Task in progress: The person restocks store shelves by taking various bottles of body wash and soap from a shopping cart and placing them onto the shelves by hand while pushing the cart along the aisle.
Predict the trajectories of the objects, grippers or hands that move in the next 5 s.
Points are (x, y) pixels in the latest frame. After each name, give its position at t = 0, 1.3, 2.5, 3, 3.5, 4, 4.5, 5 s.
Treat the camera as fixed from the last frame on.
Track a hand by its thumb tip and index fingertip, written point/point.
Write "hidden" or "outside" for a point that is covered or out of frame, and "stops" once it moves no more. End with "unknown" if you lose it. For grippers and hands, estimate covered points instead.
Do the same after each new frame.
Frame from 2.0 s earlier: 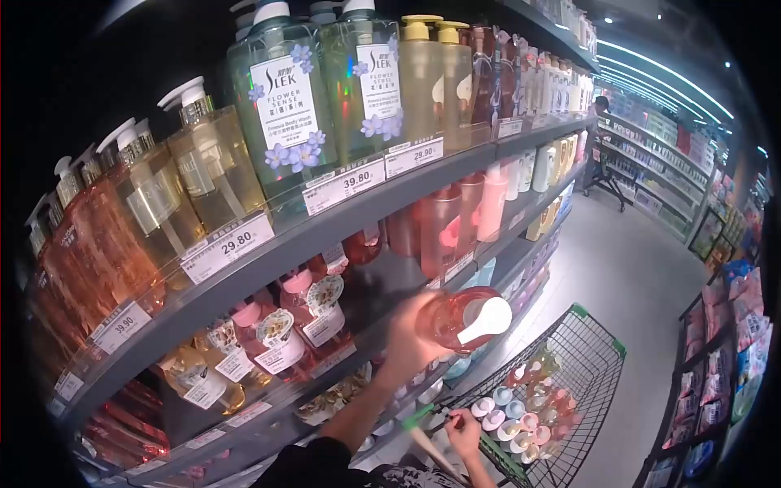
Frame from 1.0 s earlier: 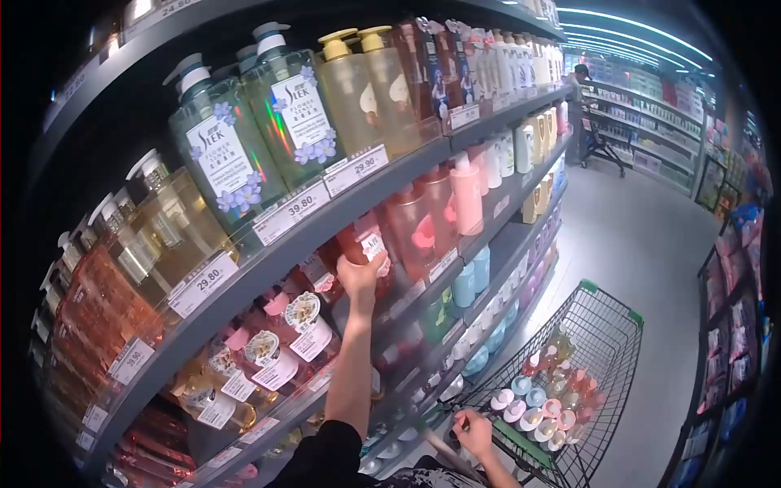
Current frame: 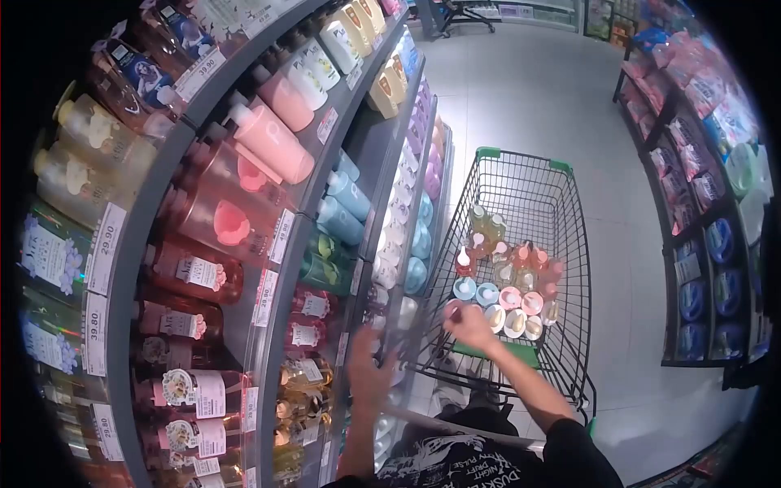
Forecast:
black wire shopping cart with green trim: (512, 274) (504, 276) (508, 290) (501, 297) (499, 293) (511, 288) (509, 288) (505, 268)
red Lux body wash pump bottle: (464, 264) (479, 270) (191, 320) (189, 318) (184, 319) (181, 322) (187, 325) (187, 325)
left hand: (394, 353)/(379, 330) (410, 371)/(404, 359) (223, 329)/(181, 332) (208, 312)/(185, 323) (198, 318)/(180, 339) (199, 322)/(181, 341) (425, 354)/(426, 338) (451, 390)/(453, 383)
right hand: (445, 325)/(449, 314) (475, 276)/(477, 261) (430, 364)/(427, 360) (430, 362)/(428, 359) (429, 363)/(428, 360) (429, 365)/(428, 358) (430, 381)/(428, 370) (501, 273)/(507, 251)

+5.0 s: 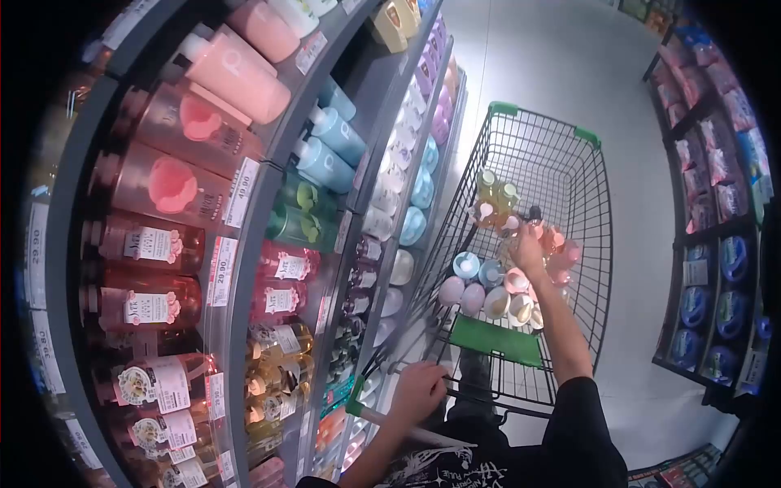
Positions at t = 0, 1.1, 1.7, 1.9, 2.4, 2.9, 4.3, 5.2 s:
black wire shopping cart with green trim: (525, 250) (443, 379) outside outside outside outside outside outside
amber Kustie pump bottle: (511, 229) (451, 322) outside outside outside outside outside outside
left hand: (440, 382)/(444, 374) (410, 446)/(411, 431) outside outside outside outside outside outside
right hand: (512, 243)/(521, 219) (480, 306)/(482, 285) outside outside outside/(325, 480) (346, 486)/(328, 475) (349, 487)/(355, 480) outside

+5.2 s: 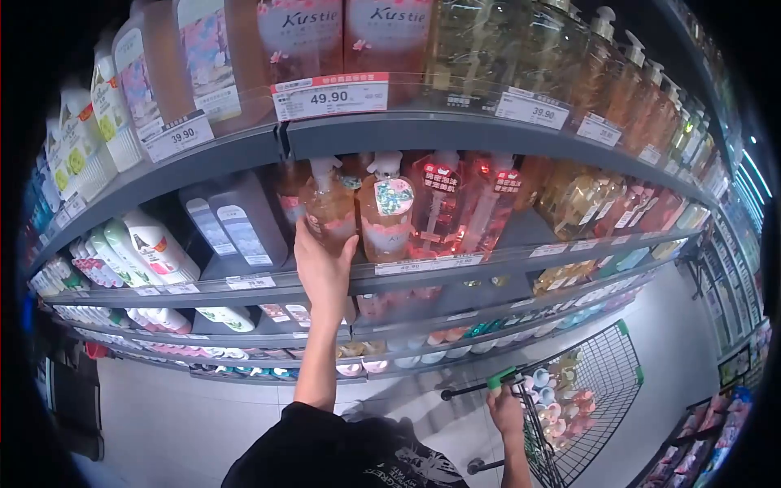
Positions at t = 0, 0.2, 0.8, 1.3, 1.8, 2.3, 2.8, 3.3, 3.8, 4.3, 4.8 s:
black wire shopping cart with green trim: (574, 403) (554, 399) (551, 393) (543, 400) (546, 403) (550, 403) (555, 402) (545, 399) (515, 385) (503, 413) (509, 415)
amber Kustie pump bottle: hidden hidden (524, 381) (524, 381) (524, 381) (524, 381) (521, 388) (551, 382) (452, 397) (275, 292) (286, 218)
left hand: (349, 239)/(303, 217) (404, 324)/(400, 307) (450, 436)/(457, 428) (416, 431)/(423, 424) (415, 429)/(423, 423) (418, 427)/(427, 424) (420, 424)/(429, 420) (423, 427)/(428, 417) (457, 422)/(477, 377) (325, 305)/(293, 258) (319, 239)/(267, 215)
right hand: (489, 396)/(500, 393) (465, 398)/(479, 396) (510, 443)/(513, 438) (530, 416)/(542, 412) (529, 410)/(533, 413) (497, 397)/(502, 393) (499, 392)/(501, 393) (545, 373)/(536, 385) (465, 411)/(469, 414) (385, 382)/(387, 381) (382, 386)/(392, 388)

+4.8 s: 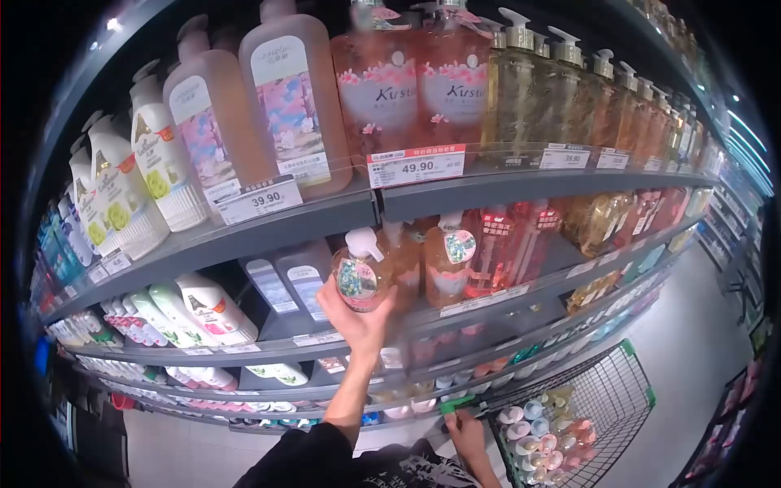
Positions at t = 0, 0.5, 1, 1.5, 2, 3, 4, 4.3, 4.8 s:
black wire shopping cart with green trim: (567, 421) (558, 423) (567, 422) (580, 429) (587, 430) (617, 417) (621, 395) stops
amber Kustie pump bottle: (362, 274) (357, 281) (369, 279) (371, 288) (368, 285) hidden hidden hidden hidden
yellow-green pump bottle: (566, 408) (566, 408) (566, 408) (566, 408) (566, 408) (566, 408) (566, 408) (602, 390) (604, 387)
left hand: (391, 291)/(339, 272) (390, 296)/(333, 283) (378, 300)/(341, 285) (385, 307)/(351, 293) (517, 422)/(524, 409) (570, 405)/(572, 392) (586, 377)/(589, 374) (595, 381)/(596, 379) (609, 387)/(608, 382)
right hand: (448, 418)/(456, 419) (448, 417)/(455, 417) (449, 419)/(456, 416) (449, 422)/(457, 419) (495, 440)/(499, 431) (556, 459)/(558, 454) (571, 427)/(572, 417) stops

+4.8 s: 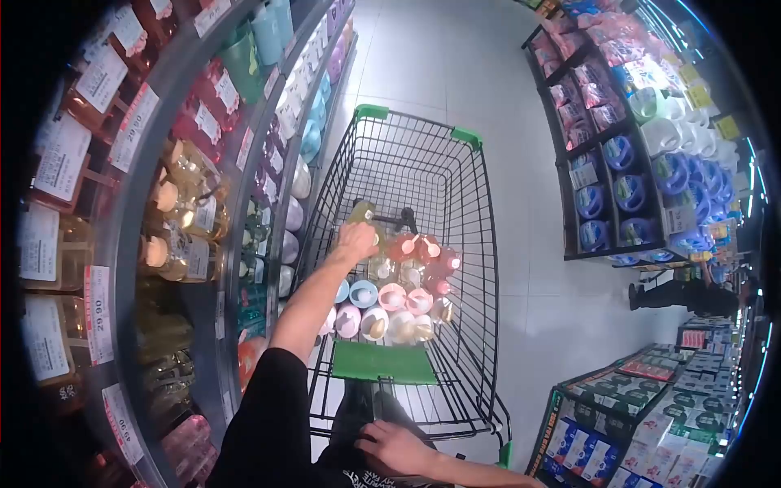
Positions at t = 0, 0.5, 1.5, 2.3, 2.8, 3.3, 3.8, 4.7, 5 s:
black wire shopping cart with green trim: (400, 268) (400, 278) (400, 278) (395, 275) (384, 275) (377, 279) (369, 281) (363, 235) (343, 225)
yellow-green pump bottle: (370, 240) (332, 263) (316, 377) (172, 290) (181, 326) (185, 325) (178, 329) (163, 335) (163, 335)
left hand: (373, 251)/(366, 242) (341, 305)/(314, 285) outside (190, 308)/(152, 308) (171, 284)/(159, 293) (163, 288)/(167, 294) (267, 380)/(249, 363) (281, 406)/(272, 402) (278, 408)/(271, 400)
right hand: (371, 455)/(360, 443) (379, 376)/(384, 330) (342, 485)/(343, 464) (364, 472)/(359, 456) (347, 470)/(349, 456) (347, 462)/(342, 449) (354, 467)/(339, 444) (329, 237)/(339, 225) (322, 225)/(346, 222)

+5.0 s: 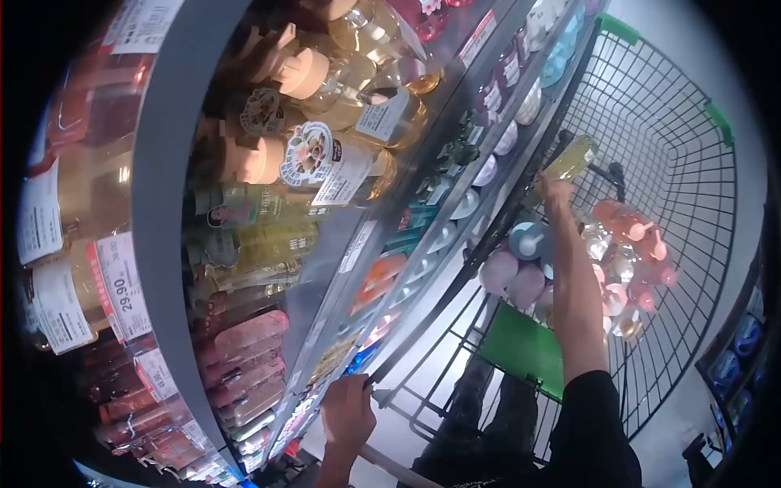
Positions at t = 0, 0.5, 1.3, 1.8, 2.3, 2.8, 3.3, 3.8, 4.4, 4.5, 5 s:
black wire shopping cart with green trim: (592, 238) (622, 264) outside outside (584, 411) (588, 413) (611, 413) (620, 454) (656, 309) (661, 296) (657, 272)
yellow-green pump bottle: (567, 162) (576, 153) outside (280, 404) (278, 265) (298, 232) (295, 218) (286, 248) stops
left hand: (367, 388)/(364, 379) (364, 382)/(359, 374) (351, 479)/outside (301, 397)/(264, 368) (323, 279)/(284, 257) (332, 247)/(306, 237) (332, 228)/(331, 228) (472, 404)/(477, 384) (493, 411)/(498, 391) stops
right hand: (534, 171)/(560, 181) (573, 145)/(562, 147) outside outside (424, 468)/(429, 453) (423, 468)/(431, 451) (427, 467)/(438, 449) outside/(446, 475) (642, 242)/(644, 234) (628, 208)/(639, 207) (622, 192)/(636, 190)

